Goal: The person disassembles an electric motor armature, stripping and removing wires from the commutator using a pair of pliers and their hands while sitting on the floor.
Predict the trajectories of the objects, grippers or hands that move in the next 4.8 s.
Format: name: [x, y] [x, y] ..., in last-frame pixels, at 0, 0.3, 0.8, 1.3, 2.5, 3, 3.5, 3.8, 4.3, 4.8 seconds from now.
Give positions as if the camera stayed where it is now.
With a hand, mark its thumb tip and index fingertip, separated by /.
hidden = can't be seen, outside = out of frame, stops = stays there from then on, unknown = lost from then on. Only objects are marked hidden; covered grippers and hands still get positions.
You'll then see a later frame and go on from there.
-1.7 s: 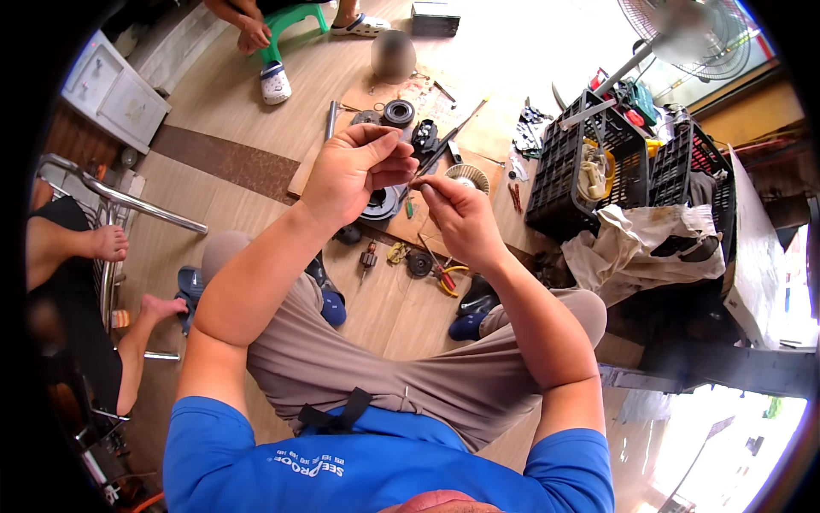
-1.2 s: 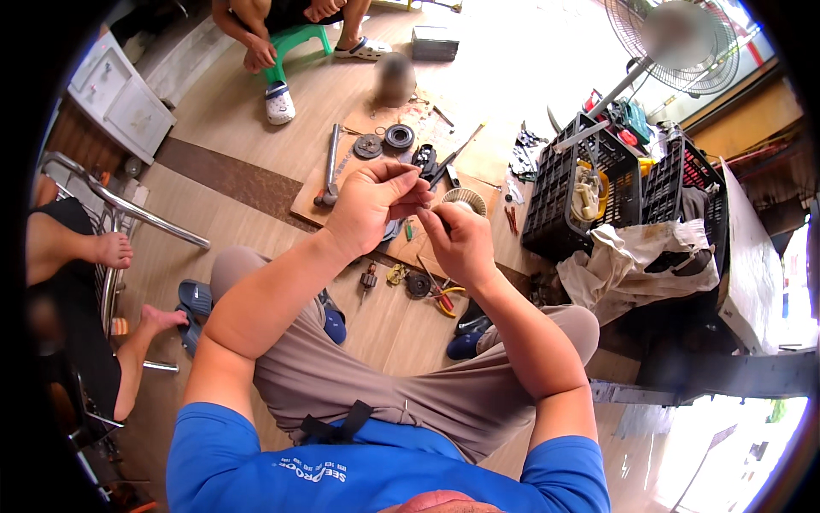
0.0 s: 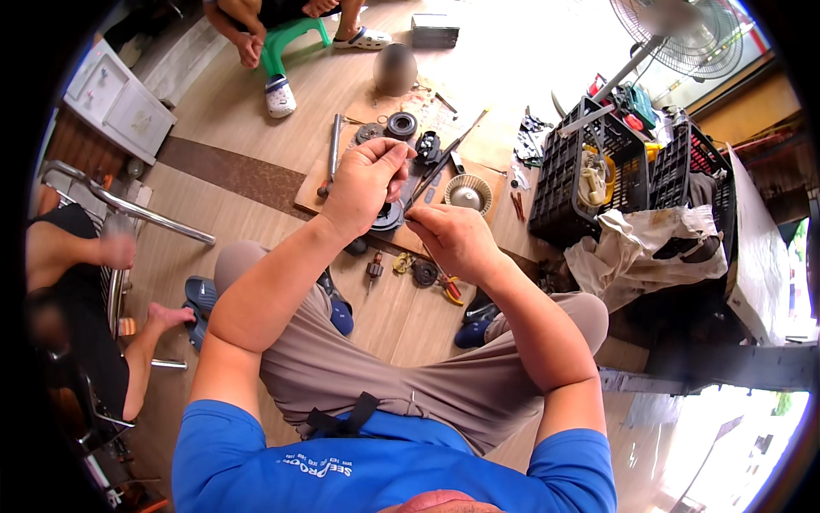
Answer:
thin copper wire: [407, 192] [424, 191] [435, 200] [433, 219] [442, 196] [429, 197] [423, 187] [419, 181] [416, 173] [423, 186]
left hand: [402, 146]/[412, 156] [420, 168]/[424, 179] [429, 197]/[427, 210] [431, 216]/[435, 232] [429, 200]/[432, 200] [418, 189]/[417, 190] [405, 178]/[407, 176] [407, 177]/[405, 173] [398, 155]/[409, 160] [402, 174]/[414, 172]
right hand: [412, 227]/[414, 222] [431, 220]/[434, 215] [437, 210]/[450, 206] [440, 222]/[449, 216] [449, 206]/[450, 201] [441, 206]/[445, 192] [434, 195]/[436, 191] [433, 196]/[435, 198] [429, 184]/[421, 192] [420, 189]/[415, 207]

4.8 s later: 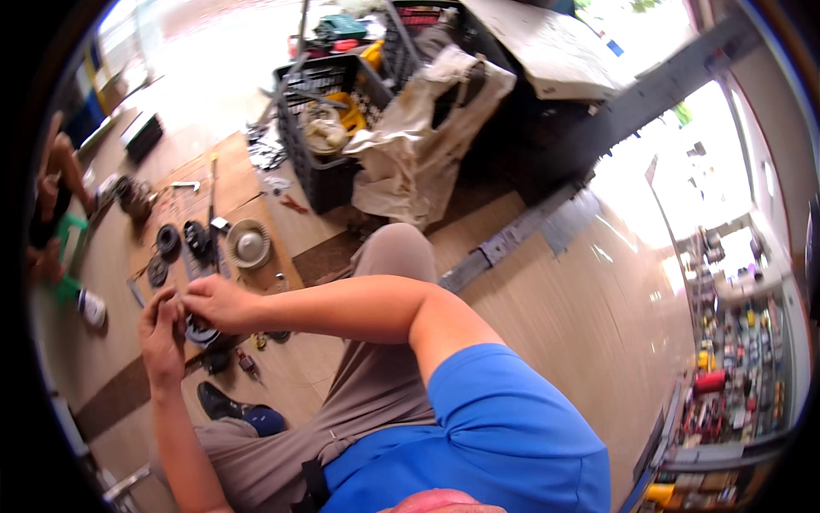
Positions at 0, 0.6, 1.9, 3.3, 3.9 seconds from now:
thin copper wire: [178, 296] [175, 311] [184, 324] hidden [202, 269]
left hand: [160, 305]/[167, 292] [143, 298]/[157, 298] [145, 292]/[158, 298] [224, 315]/[228, 312] [205, 286]/[207, 291]
right hand: [177, 302]/[187, 316] [188, 317]/[194, 330] [206, 333]/[210, 334] [220, 296]/[220, 292] [209, 269]/[204, 270]

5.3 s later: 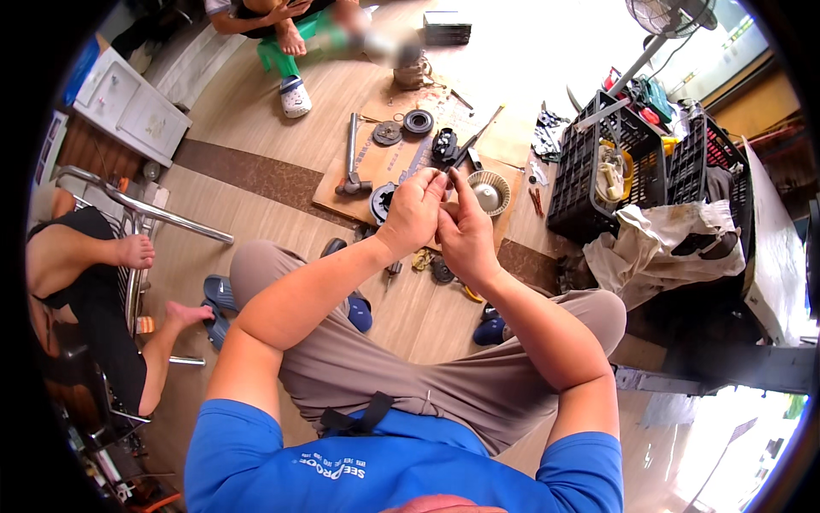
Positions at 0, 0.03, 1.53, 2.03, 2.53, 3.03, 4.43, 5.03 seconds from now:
thin copper wire: [447, 187] [446, 188] [432, 203] [442, 198] [458, 204] [436, 201] [462, 214] [458, 217]
left hand: [444, 176]/[448, 186] [441, 173]/[446, 185] [434, 179]/[430, 202] [447, 195]/[443, 215] [451, 201]/[450, 221] [432, 196]/[431, 219] [448, 211]/[455, 235] [439, 225]/[442, 229]
right hand: [436, 211]/[451, 173] [437, 209]/[453, 171] [446, 234]/[449, 234] [445, 226]/[453, 221] [460, 217]/[471, 209] [448, 218]/[451, 210] [493, 217]/[486, 211] [502, 221]/[485, 207]

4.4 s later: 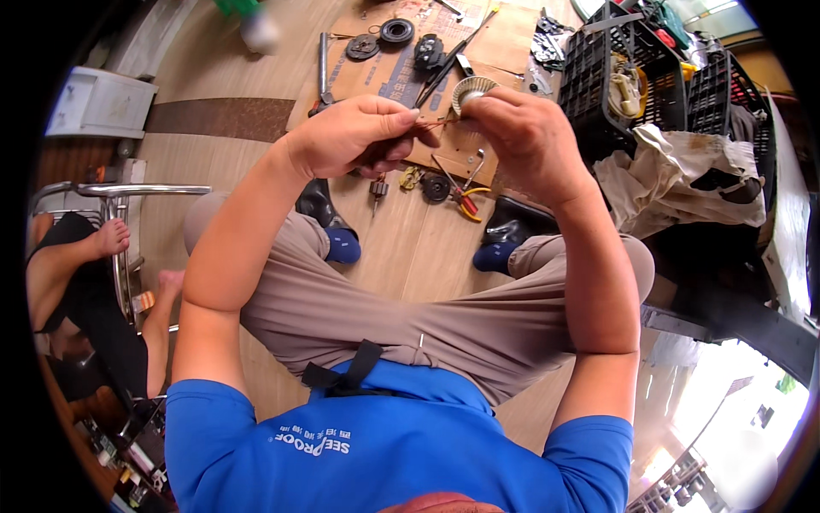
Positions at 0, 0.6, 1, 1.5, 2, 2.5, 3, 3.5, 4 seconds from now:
thin copper wire: [438, 122] [434, 126] [431, 143] [441, 129] [439, 118] [418, 97] [404, 96] [368, 120] [382, 126]
left hand: [418, 120]/[431, 149] [411, 138]/[416, 143] [419, 139]/[421, 148] [431, 136]/[435, 142] [434, 127]/[425, 128] [411, 92]/[417, 106] [389, 69]/[407, 89] [330, 37]/[350, 58] [364, 47]/[369, 68]
right hand: [480, 124]/[470, 116] [493, 129]/[468, 112] [475, 138]/[460, 128] [455, 131]/[460, 128] [453, 127]/[463, 127] [428, 122]/[421, 96] [414, 115]/[427, 75] [388, 135]/[387, 127] [393, 145]/[395, 140]

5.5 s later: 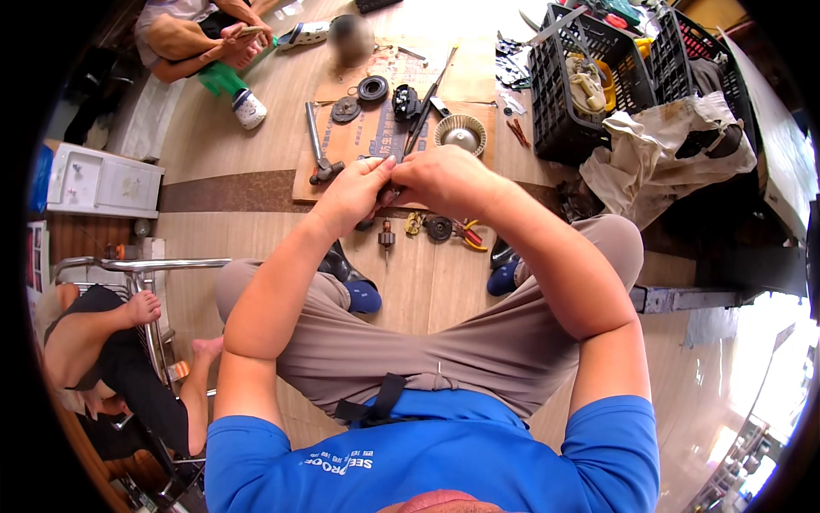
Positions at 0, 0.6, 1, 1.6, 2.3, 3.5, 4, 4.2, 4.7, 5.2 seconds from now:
thin copper wire: [392, 169] [408, 179] [400, 157] [378, 148] [363, 152] [357, 160] [355, 155] [354, 153] [352, 147] [357, 152]
left hand: [391, 155]/[396, 179] [416, 186]/[408, 212] [396, 158]/[406, 185] [346, 122]/[376, 122] [329, 112]/[354, 131] [319, 103]/[337, 116] [291, 85]/[314, 114] [293, 89]/[316, 116] [304, 105]/[326, 133] [305, 110]/[334, 122]
right hand: [401, 197]/[406, 187] [415, 169]/[419, 164] [414, 160]/[412, 155] [385, 158]/[383, 155] [370, 158]/[367, 159] [359, 170]/[372, 179] [420, 242]/[399, 231] [436, 247]/[406, 241] [357, 143]/[343, 169] [361, 157]/[363, 179]

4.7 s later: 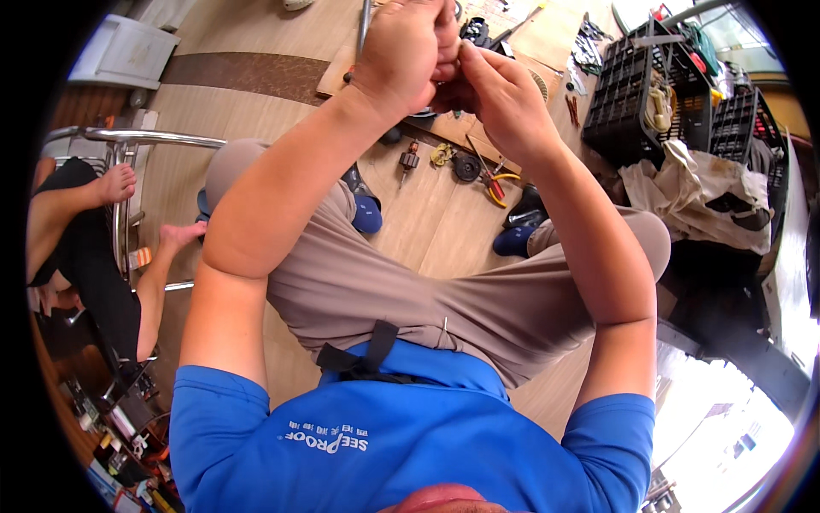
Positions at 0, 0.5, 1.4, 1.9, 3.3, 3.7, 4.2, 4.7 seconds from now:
thin copper wire: [457, 45] [453, 53] [474, 35] [463, 51] [442, 56] [449, 53] [461, 48] [457, 53]
left hand: outside/[436, 16] outside/[439, 12] outside/[486, 5] [445, 6]/[467, 10] [424, 18]/[438, 32] [434, 20]/[448, 33] [447, 19]/[466, 25] [448, 19]/[459, 22]
right hand: [465, 43]/[430, 64] [460, 60]/[445, 85] [488, 66]/[474, 86] [471, 73]/[468, 92] [443, 84]/[453, 95] [458, 95]/[464, 98] [463, 72]/[468, 85] [467, 83]/[471, 81]

